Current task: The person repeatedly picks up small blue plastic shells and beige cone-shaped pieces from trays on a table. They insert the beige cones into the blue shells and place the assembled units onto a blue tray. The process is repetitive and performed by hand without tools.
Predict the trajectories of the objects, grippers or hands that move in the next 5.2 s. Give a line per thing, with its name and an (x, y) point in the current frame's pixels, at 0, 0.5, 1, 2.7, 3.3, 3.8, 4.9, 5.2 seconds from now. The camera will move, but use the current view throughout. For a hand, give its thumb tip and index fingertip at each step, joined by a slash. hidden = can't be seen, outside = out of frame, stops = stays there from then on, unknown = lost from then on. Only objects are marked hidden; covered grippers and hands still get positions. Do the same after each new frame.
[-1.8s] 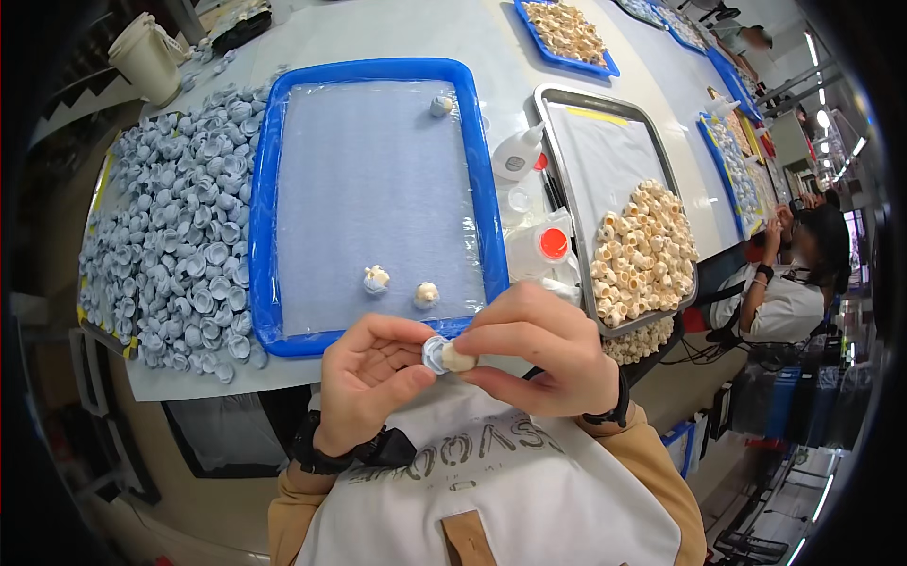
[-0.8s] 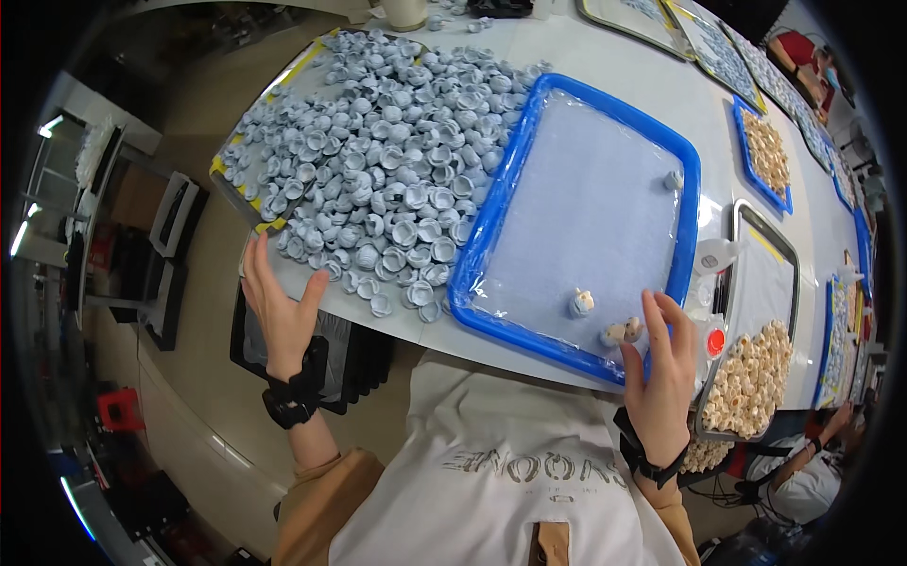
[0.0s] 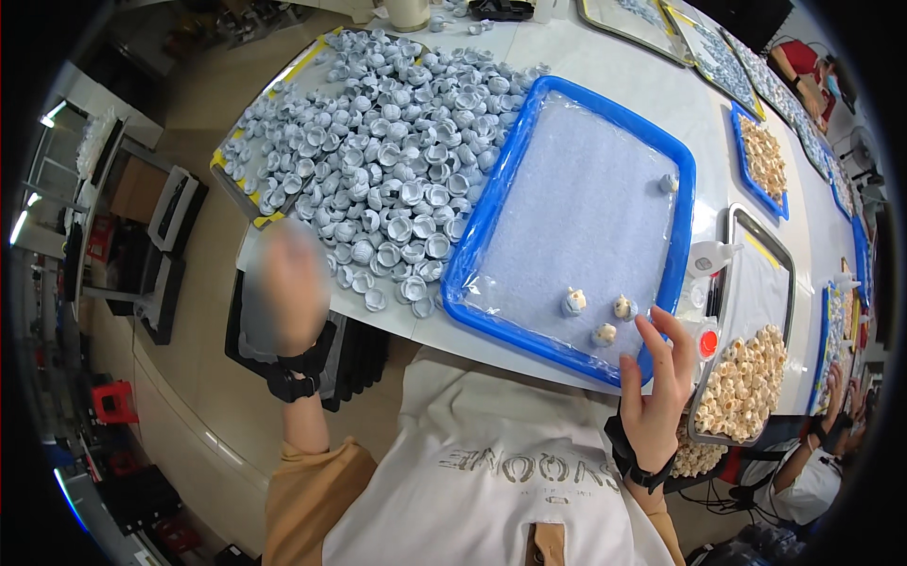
handful of blue plastic shells: (289, 247) (270, 250) (441, 338) (527, 350) (542, 338) (549, 396) (518, 341) (502, 331)
beige doll head piece: hidden hidden hidden (711, 347) (717, 357) (620, 409) (631, 363) (637, 353)
blue plastic shell: hidden hidden hidden (553, 332) (570, 352) (580, 410) (619, 362) (645, 354)
left hand: (308, 242)/(293, 233) (287, 226)/(263, 215) (432, 305)/(443, 316) (546, 325)/(580, 309) (575, 364)/(583, 333) (585, 454)/(586, 389) (537, 314)/(549, 318) (510, 306)/(536, 296)
right hand: (632, 358)/(644, 321) (677, 383)/(697, 362) (736, 342)/(741, 342) (703, 356)/(721, 340) (701, 370)/(726, 358) (612, 435)/(632, 397) (608, 376)/(629, 353) (644, 391)/(692, 332)

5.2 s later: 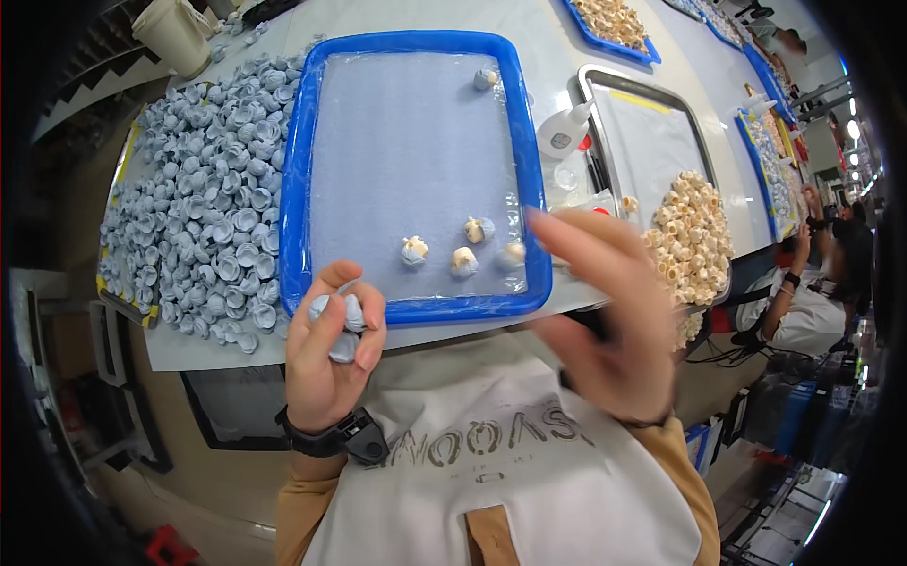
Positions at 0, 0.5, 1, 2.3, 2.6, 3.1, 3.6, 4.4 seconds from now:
handful of blue plastic shells: (337, 323) (359, 335) (380, 337) (440, 370) (414, 351) (411, 345) (428, 341) (425, 328)
beige doll head piece: hidden hidden hidden (514, 355) (623, 235) (612, 231) (536, 338) (473, 313)
blue plastic shell: hidden hidden hidden (470, 375) (450, 355) (449, 350) (485, 337) (467, 321)
left hand: (331, 295)/(359, 270) (368, 330)/(384, 302) (346, 306)/(408, 293) (455, 389)/(489, 351) (440, 372)/(459, 324) (440, 374)/(449, 324) (487, 365)/(479, 314) (454, 310)/(450, 258)
right hand: (528, 321)/(547, 229) (659, 431)/(729, 388) (783, 295)/(809, 268) (531, 363)/(537, 335) (625, 241)/(636, 225) (615, 237)/(629, 224) (554, 351)/(560, 316) (467, 340)/(482, 302)

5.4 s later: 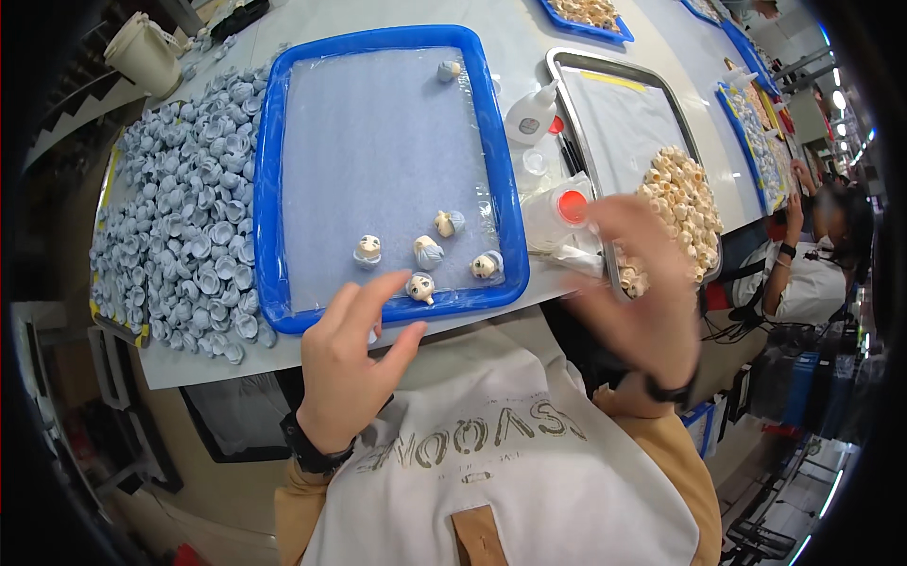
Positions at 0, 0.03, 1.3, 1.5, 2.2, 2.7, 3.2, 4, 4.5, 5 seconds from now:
handful of blue plastic shells: (371, 335) (372, 336) (392, 357) (404, 367) (399, 362) (396, 358) (387, 365) (393, 382) hidden hidden
beige doll head piece: hidden hidden (630, 185) (648, 195) (622, 200) (597, 206) (590, 212) (464, 356) (466, 365) (431, 341)
blue plastic shell: hidden hidden hidden hidden hidden (413, 357) (416, 333) (444, 357) (460, 379) (429, 354)
left hand: (413, 326)/(403, 279) (413, 325)/(406, 278) (378, 364)/(409, 328) (403, 368)/(428, 338) (402, 350)/(449, 330) (396, 366)/(415, 328) (422, 354)/(432, 305) (472, 379)/(435, 342) (480, 393)/(453, 354) (449, 353)/(425, 300)
right hand: (570, 281)/(578, 216) (609, 253)/(619, 199) (632, 197)/(630, 181) (652, 206)/(655, 193) (451, 375)/(443, 344) (602, 221)/(597, 199) (595, 222)/(592, 198) (477, 369)/(469, 333) (483, 384)/(472, 347) (438, 383)/(427, 323)

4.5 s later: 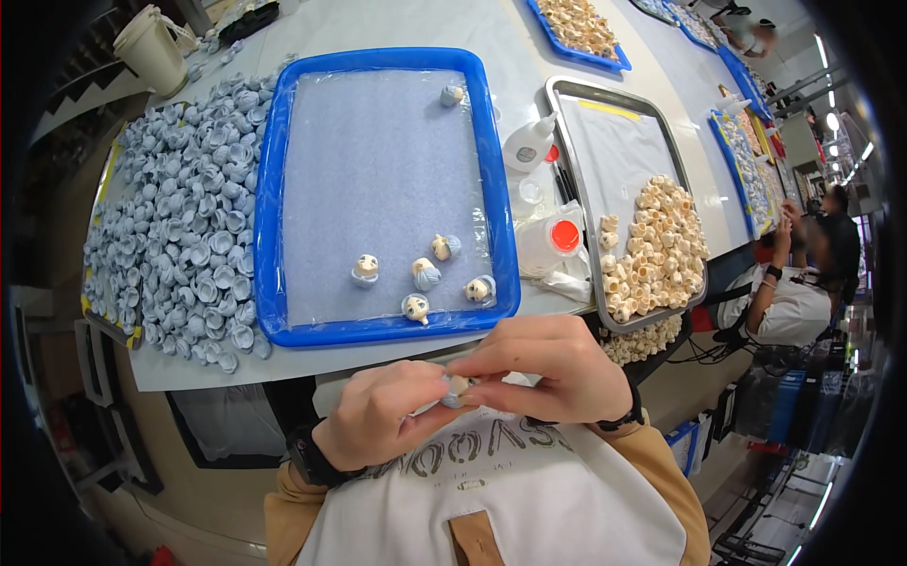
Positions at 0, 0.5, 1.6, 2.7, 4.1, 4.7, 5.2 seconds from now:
handful of blue plastic shells: hidden hidden (321, 346) hidden (431, 348) (435, 351) (439, 352)
beige doll head piece: (458, 383) (423, 360) (332, 301) stops
blue plastic shell: (452, 396) (421, 372) hidden (325, 310) stops
beige doll head piece: hidden hidden (635, 204) hidden (576, 242) (575, 239) (580, 245)
left hand: (470, 411)/(447, 373) (440, 371)/(420, 321) (335, 347)/(327, 302) (431, 408)/(443, 384) (417, 356)/(447, 320) (422, 366)/(440, 324) (420, 366)/(438, 322)
right hand: (475, 402)/(465, 366) (430, 400)/(422, 343) (634, 210)/(633, 195) (445, 413)/(425, 379) (582, 250)/(578, 227) (579, 248)/(576, 222) (584, 256)/(590, 239)

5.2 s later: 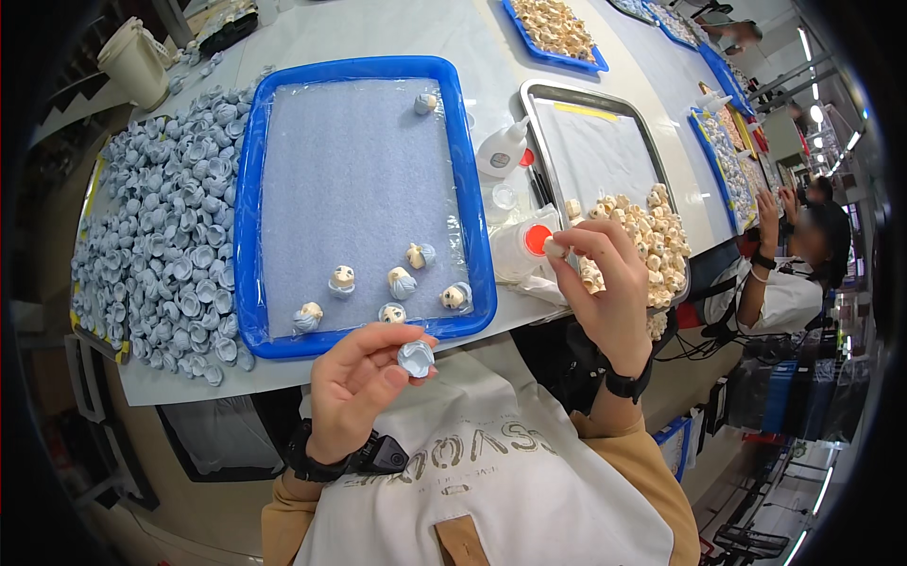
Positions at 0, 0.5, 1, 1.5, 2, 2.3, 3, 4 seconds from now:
handful of blue plastic shells: (415, 359) (424, 367) (422, 376) (457, 332) (456, 250) stops
beige doll head piece: (556, 248) (457, 370) (439, 379) (466, 327) (446, 256) stops
handful of blue plastic shells: hidden hidden hidden hidden hidden (196, 371) (172, 451) (368, 365)
left hand: (397, 375)/(414, 330) (426, 394)/(408, 342) (431, 402)/(411, 367) (248, 435)/(153, 389) (219, 346)/(160, 340) (231, 354)/(182, 360) (150, 417)/(170, 423) (377, 351)/(412, 323)
right hand: (560, 259)/(565, 242) (472, 386)/(466, 353) (447, 408)/(437, 359) (458, 341)/(460, 304) (472, 324)/(461, 279) (475, 322)/(460, 283) (665, 213)/(666, 195) (467, 389)/(447, 348)

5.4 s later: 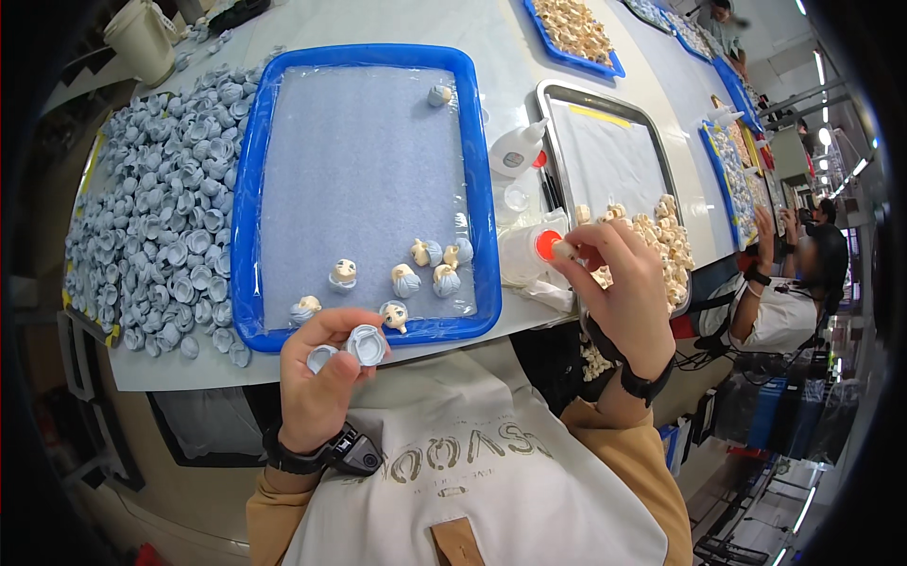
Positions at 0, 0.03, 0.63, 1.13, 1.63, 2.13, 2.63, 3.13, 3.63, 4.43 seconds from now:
handful of blue plastic shells: (323, 359) (322, 360) (360, 373) (359, 363) (326, 388) (368, 373) (430, 396) (408, 393) (379, 380) (388, 384)
beige doll head piece: (565, 250) (566, 252) (449, 371) (414, 365) (439, 301) (429, 286) stops
blue plastic shell: (366, 345) (366, 346) (411, 364) (402, 363) (439, 310) (435, 294) stops
beige doll head piece: hidden hidden hidden hidden hidden hidden hidden (472, 377) (563, 246) (452, 388)
left hand: (347, 363)/(373, 316) (344, 362)/(373, 316) (413, 390)/(403, 337) (396, 360)/(399, 341) (313, 375)/(339, 399) (381, 387)/(399, 320) (424, 403)/(458, 382) (415, 395)/(436, 363) (409, 399)/(414, 348) (437, 411)/(413, 356)
right hand: (562, 257)/(576, 244) (563, 258)/(577, 245) (457, 389)/(461, 359) (407, 390)/(413, 341) (437, 327)/(448, 283) (674, 195)/(678, 191) (491, 413)/(477, 398) (484, 372)/(476, 340) (561, 259)/(568, 232) (452, 416)/(457, 373)

